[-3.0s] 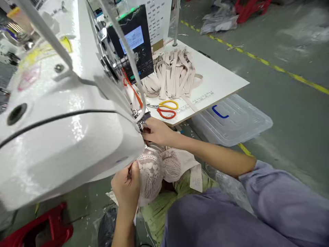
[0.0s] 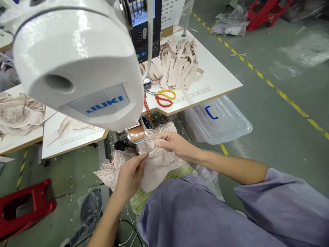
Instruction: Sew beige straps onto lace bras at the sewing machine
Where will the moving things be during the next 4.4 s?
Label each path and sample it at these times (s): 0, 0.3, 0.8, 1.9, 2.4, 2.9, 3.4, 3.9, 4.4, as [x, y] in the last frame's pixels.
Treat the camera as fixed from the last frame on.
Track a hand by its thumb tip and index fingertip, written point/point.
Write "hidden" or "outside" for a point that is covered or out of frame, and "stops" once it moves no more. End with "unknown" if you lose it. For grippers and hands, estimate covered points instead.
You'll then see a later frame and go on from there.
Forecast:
beige lace bra: [156, 167] [152, 175] [160, 176] [150, 171] [156, 162] [155, 164] [155, 164] [150, 148] [143, 149]
beige bra strap: [152, 150] [148, 167] [149, 169] [143, 162] [147, 152] [153, 152] [150, 151] [139, 133] [136, 134]
left hand: [144, 161]/[149, 157] [143, 165]/[146, 168] [144, 168]/[146, 171] [140, 157]/[144, 158] [142, 159]/[145, 157] [145, 159]/[147, 158] [145, 153]/[146, 156] [127, 147]/[136, 137] [125, 145]/[136, 137]
right hand: [154, 145]/[154, 150] [154, 175]/[153, 176] [152, 174]/[156, 174] [147, 162]/[144, 166] [149, 145]/[149, 149] [154, 156]/[153, 160] [151, 151]/[150, 154] [141, 132]/[148, 136] [142, 133]/[136, 132]

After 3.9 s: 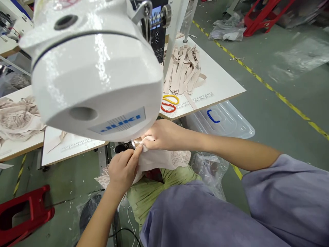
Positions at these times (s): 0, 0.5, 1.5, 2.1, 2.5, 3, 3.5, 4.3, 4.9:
beige lace bra: [157, 158] [149, 159] [158, 149] [160, 148] [160, 148] [157, 149] [151, 195] [149, 177] [160, 168]
beige bra strap: [145, 141] [142, 142] [147, 142] [143, 144] [141, 145] [137, 147] [130, 170] [137, 162] [139, 157]
left hand: [132, 156]/[142, 146] [131, 154]/[141, 145] [138, 148]/[139, 141] [137, 148]/[139, 139] [137, 149]/[138, 139] [136, 152]/[130, 150] [124, 178]/[130, 183] [135, 168]/[140, 168] [141, 158]/[142, 168]
right hand: [147, 141]/[155, 145] [149, 142]/[142, 140] [149, 130]/[142, 130] [150, 130]/[140, 129] [150, 131]/[140, 127] [153, 135]/[147, 124] [144, 198]/[145, 192] [144, 172]/[142, 164] [154, 142]/[149, 141]

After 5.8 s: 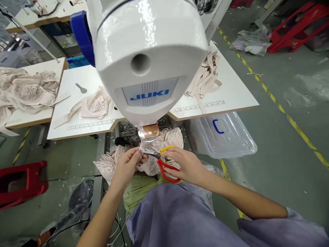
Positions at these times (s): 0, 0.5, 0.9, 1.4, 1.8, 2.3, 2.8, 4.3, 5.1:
beige lace bra: [152, 163] [149, 162] [147, 164] [152, 161] [161, 161] [170, 166] [166, 139] [168, 138] [171, 136]
scissors with red and yellow handles: [163, 158] [166, 160] [157, 160] [174, 157] [181, 99] [185, 94] stops
beige bra strap: [142, 147] [140, 147] [140, 147] [137, 143] [144, 149] [168, 139] [151, 129] [150, 124] [153, 122]
left hand: [142, 151]/[146, 153] [138, 148]/[139, 158] [138, 151]/[141, 156] [134, 149]/[138, 150] [136, 147]/[137, 146] [162, 148]/[160, 159] [149, 140]/[150, 132] [147, 136]/[148, 130] [151, 136]/[153, 131]
right hand: [165, 167]/[162, 156] [169, 170]/[166, 157] [160, 167]/[156, 155] [176, 159]/[171, 152] [181, 108]/[178, 103] [171, 138]/[164, 144] [155, 114]/[157, 114] [155, 110]/[155, 110] [161, 109]/[161, 110]

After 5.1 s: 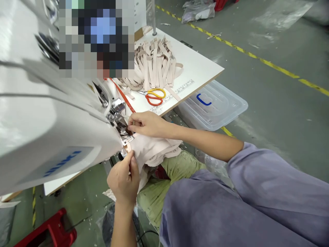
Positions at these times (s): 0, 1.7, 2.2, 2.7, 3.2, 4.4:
beige lace bra: [152, 150] [168, 158] [159, 166] [199, 193] [180, 181] [165, 202]
beige bra strap: [129, 145] hidden [104, 174] hidden hidden hidden
beige bra strap: hidden hidden hidden hidden [164, 54] [149, 171]
right hand: [131, 128]/[132, 129] [179, 156]/[168, 151] [199, 171]/[195, 165] [170, 87]/[170, 91] [165, 48]/[168, 58] [151, 194]/[150, 191]

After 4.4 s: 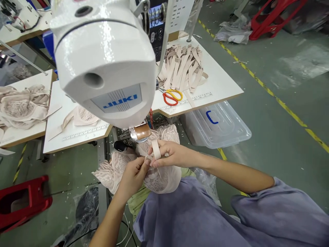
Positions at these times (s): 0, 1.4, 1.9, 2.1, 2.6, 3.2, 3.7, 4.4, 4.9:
beige lace bra: [162, 177] [151, 155] [152, 151] [152, 153] [151, 151] [158, 145] [157, 143] [157, 142] [159, 139]
beige bra strap: [156, 150] [145, 133] [148, 131] [149, 132] [149, 130] [144, 129] [143, 127] [138, 129] hidden
left hand: [150, 160]/[145, 172] [139, 140]/[143, 136] [141, 136]/[145, 132] [140, 133]/[143, 132] [140, 131]/[143, 131] [140, 133]/[141, 132] [138, 136]/[140, 135] [138, 140]/[133, 132] [153, 140]/[145, 127]
right hand: [154, 166]/[151, 166] [141, 114]/[143, 113] [141, 113]/[141, 115] [141, 114]/[140, 114] [143, 113]/[140, 112] [139, 112]/[140, 111] [138, 113]/[139, 110] [142, 112]/[142, 111] [142, 112]/[141, 112]

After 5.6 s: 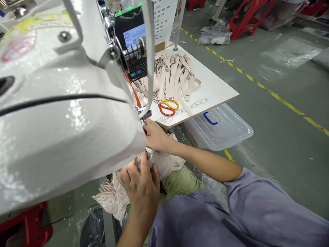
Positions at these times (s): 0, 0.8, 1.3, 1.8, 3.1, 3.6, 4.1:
beige lace bra: [163, 163] [150, 170] [148, 171] [160, 181] [163, 190] [168, 203] [156, 191]
beige bra strap: hidden [142, 154] [143, 150] [141, 158] [102, 206] [154, 193] [166, 207]
left hand: [152, 166]/[144, 152] [127, 164]/[132, 161] [125, 170]/[132, 169] [129, 177]/[138, 176] [62, 199]/[65, 206] [152, 200]/[153, 211] [159, 208]/[163, 200]
right hand: [139, 134]/[137, 133] [149, 156]/[150, 148] [147, 157]/[149, 149] [149, 160]/[149, 153] [178, 172]/[180, 165] [150, 199]/[150, 193] [150, 170]/[152, 172]

